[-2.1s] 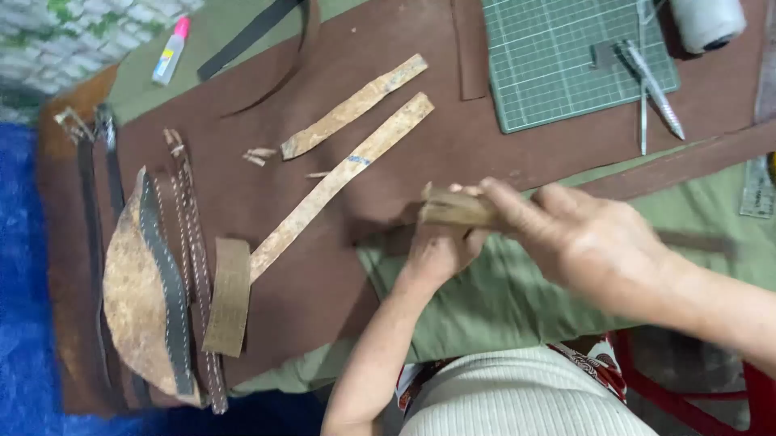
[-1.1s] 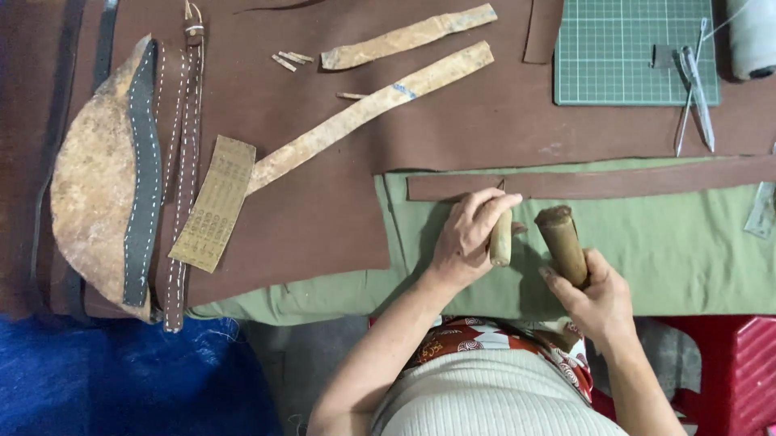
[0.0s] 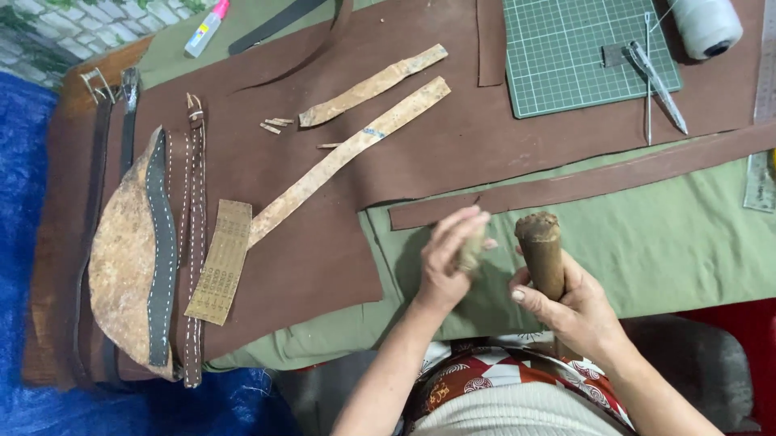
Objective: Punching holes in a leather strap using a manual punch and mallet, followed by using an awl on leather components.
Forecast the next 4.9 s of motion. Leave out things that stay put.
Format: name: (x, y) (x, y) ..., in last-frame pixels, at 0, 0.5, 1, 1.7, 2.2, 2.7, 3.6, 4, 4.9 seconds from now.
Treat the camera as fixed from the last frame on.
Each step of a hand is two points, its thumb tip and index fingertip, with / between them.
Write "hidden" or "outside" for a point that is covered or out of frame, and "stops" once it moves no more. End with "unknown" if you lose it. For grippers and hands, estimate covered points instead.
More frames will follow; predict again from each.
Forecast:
awl with pale wooden handle: (472, 246) (446, 223) (447, 150) (436, 126) (436, 129) (546, 236) (521, 200) (430, 164) (433, 172)
flat metal blade with thick split wooden handle (mallet): (549, 288) (564, 274) (556, 263) (553, 261) (549, 260) (612, 230) (614, 249) (617, 247) (623, 237)
left hand: (485, 245)/(485, 222) (460, 227)/(450, 206) (437, 213)/(416, 194) (453, 150)/(422, 128) (419, 154)/(416, 142) (521, 237)/(528, 222) (524, 222)/(519, 179) (438, 175)/(424, 152) (436, 183)/(422, 161)
right hand: (515, 292)/(517, 260) (555, 270)/(549, 227) (545, 253)/(544, 216) (534, 258)/(532, 223) (522, 258)/(549, 217) (586, 219)/(584, 209) (592, 249)/(589, 240) (594, 250)/(587, 240) (612, 246)/(596, 233)

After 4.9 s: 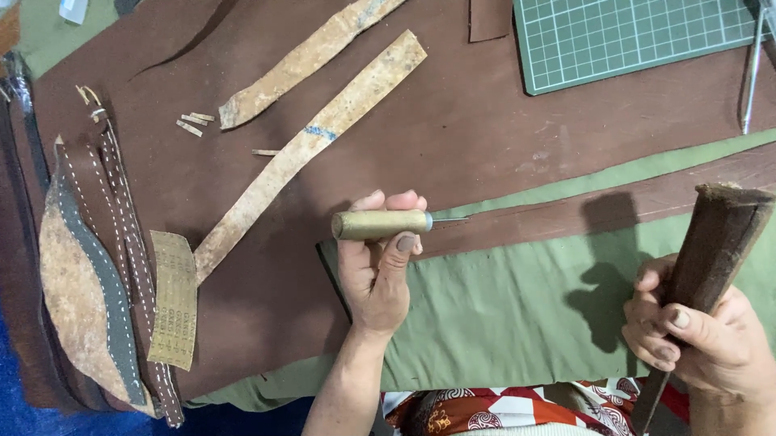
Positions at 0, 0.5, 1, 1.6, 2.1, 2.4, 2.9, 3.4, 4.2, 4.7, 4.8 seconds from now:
awl with pale wooden handle: (395, 223) (398, 224) (401, 225) (436, 248) (466, 250) (447, 221) (443, 220) (473, 206) (452, 205) (363, 189) (379, 195)
flat metal blade with thick split wooden handle (mallet): (686, 303) (684, 301) (683, 305) (673, 306) (729, 292) (738, 385) (558, 315) (557, 307) (549, 306) stops
left hand: (403, 235)/(381, 200) (410, 239)/(389, 204) (412, 239)/(391, 204) (461, 252)/(440, 228) (480, 261)/(468, 227) (469, 239)/(456, 200) (472, 231)/(443, 205) (491, 223)/(472, 165) (466, 225)/(473, 215) (388, 186)/(370, 173) (409, 192)/(397, 178)
right hand: (667, 318)/(642, 284) (666, 317)/(640, 283) (668, 318)/(641, 284) (656, 321)/(623, 286) (642, 318)/(621, 226) (621, 376)/(684, 266) (513, 328)/(534, 308) (502, 314)/(523, 295) (500, 313)/(518, 294) stops

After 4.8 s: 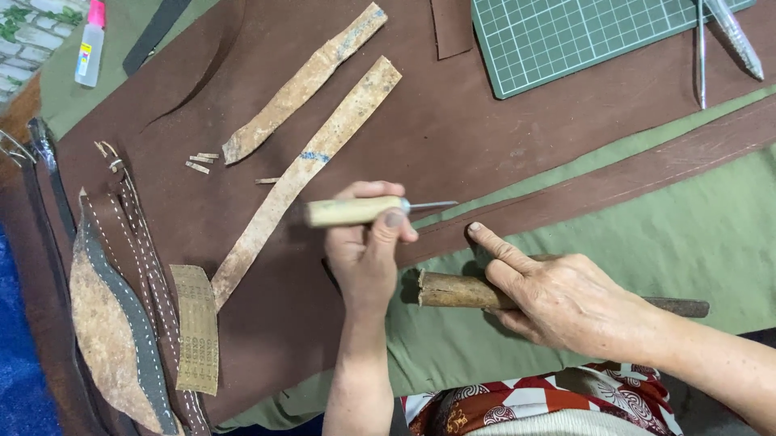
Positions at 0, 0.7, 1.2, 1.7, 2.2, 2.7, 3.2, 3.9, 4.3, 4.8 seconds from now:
awl with pale wooden handle: (371, 211) (401, 220) (400, 221) (403, 221) (406, 223) (418, 230) (448, 217) (437, 220) (430, 222) (451, 224)
flat metal blade with thick split wooden handle (mallet): (546, 298) (549, 301) (548, 301) (546, 301) (548, 303) (548, 304) (632, 326) (579, 269) (593, 318) (571, 292)
left hand: (398, 204)/(387, 193) (429, 222)/(422, 207) (430, 222)/(421, 208) (433, 224)/(423, 206) (438, 225)/(427, 208) (456, 231)/(452, 228) (467, 237)/(474, 216) (478, 244)/(476, 246) (464, 234)/(450, 213) (476, 237)/(449, 215)
right hand: (506, 308)/(514, 288) (505, 311)/(516, 289) (503, 311)/(518, 291) (504, 309)/(515, 289) (503, 312)/(519, 293) (504, 313)/(520, 293) (561, 360)/(569, 280) (520, 285)/(467, 222) (564, 339)/(545, 312) (530, 306)/(544, 299)

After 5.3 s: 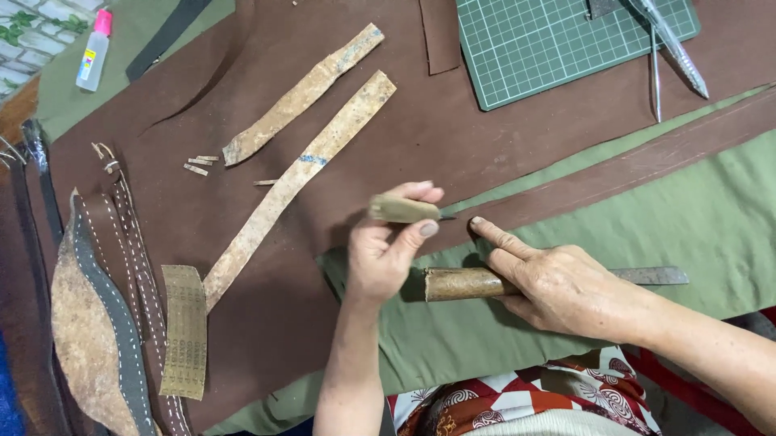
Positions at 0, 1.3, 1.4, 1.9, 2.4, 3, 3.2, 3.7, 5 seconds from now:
awl with pale wooden handle: (410, 211) (405, 215) (405, 214) (406, 214) (409, 214) (421, 212) (425, 211) (436, 209) (424, 207)
flat metal blade with thick split wooden handle (mallet): (546, 281) (544, 284) (544, 284) (543, 283) (543, 283) (580, 247) (559, 221) (556, 297) (541, 288)
left hand: (434, 223)/(427, 191) (428, 218)/(416, 184) (430, 219)/(418, 185) (430, 218)/(418, 184) (434, 218)/(423, 187) (467, 227)/(450, 229) (465, 227)/(459, 208) (458, 226)/(455, 197) (444, 222)/(437, 191)
right hand: (510, 297)/(519, 283) (509, 301)/(515, 289) (510, 301)/(516, 288) (507, 301)/(513, 288) (509, 302)/(517, 289) (533, 295)/(521, 198) (520, 235)/(445, 183) (515, 310)/(481, 262) (503, 304)/(510, 290)

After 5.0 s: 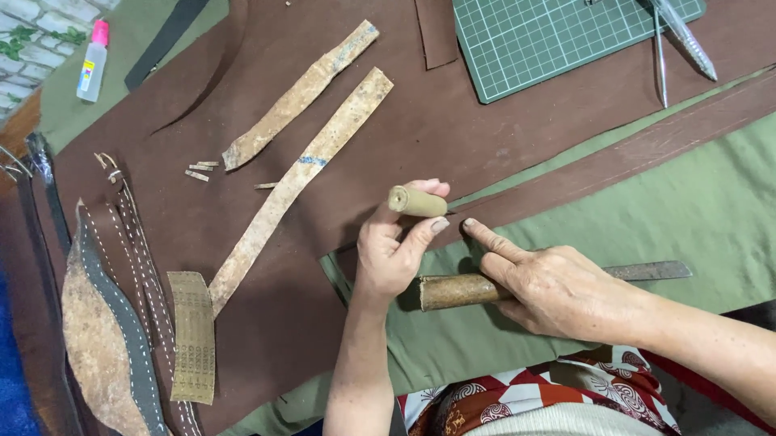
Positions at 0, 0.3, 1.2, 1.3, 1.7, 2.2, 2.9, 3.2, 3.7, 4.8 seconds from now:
awl with pale wooden handle: (422, 203) (375, 199) (400, 210) (400, 210) (403, 210) (403, 208) (419, 222) (449, 213) hidden (420, 204)
flat metal blade with thick split wooden handle (mallet): (546, 282) (545, 282) (545, 284) (545, 284) (545, 283) (544, 282) (545, 286) (572, 299) (569, 249) (552, 285)
left hand: (442, 218)/(434, 187) (411, 202)/(378, 189) (428, 212)/(430, 202) (428, 212)/(428, 197) (430, 212)/(430, 194) (429, 211)/(432, 200) (451, 221)/(451, 222) (477, 226)/(466, 208) (467, 226)/(461, 228) (446, 210)/(435, 184)
right hand: (506, 300)/(513, 284) (506, 300)/(512, 286) (506, 299)/(510, 284) (505, 300)/(512, 285) (506, 298)/(511, 284) (503, 299)/(508, 281) (506, 300)/(512, 284) (516, 334)/(481, 276) (505, 271)/(454, 213) (509, 308)/(495, 281)

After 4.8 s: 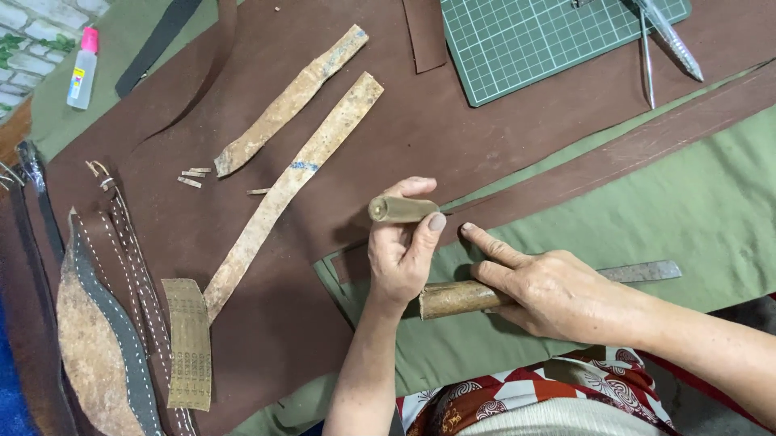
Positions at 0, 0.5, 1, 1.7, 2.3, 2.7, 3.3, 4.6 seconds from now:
awl with pale wooden handle: (409, 210) (386, 208) (390, 218) (389, 219) (391, 220) (393, 220) (394, 219) hidden
flat metal blade with thick split wooden handle (mallet): (542, 287) (540, 287) (534, 289) (533, 289) (533, 288) (533, 288) (533, 287) (561, 320)
left hand: (435, 216)/(424, 189) (414, 211)/(396, 194) (431, 223)/(413, 216) (410, 217)/(405, 186) (415, 218)/(407, 187) (416, 218)/(408, 188) (418, 219)/(410, 188) (455, 221)/(442, 220)
right hand: (500, 311)/(486, 284) (506, 306)/(493, 286) (487, 311)/(487, 289) (486, 308)/(497, 291) (485, 309)/(494, 290) (487, 310)/(496, 291) (488, 312)/(494, 290) (528, 299)/(506, 230)

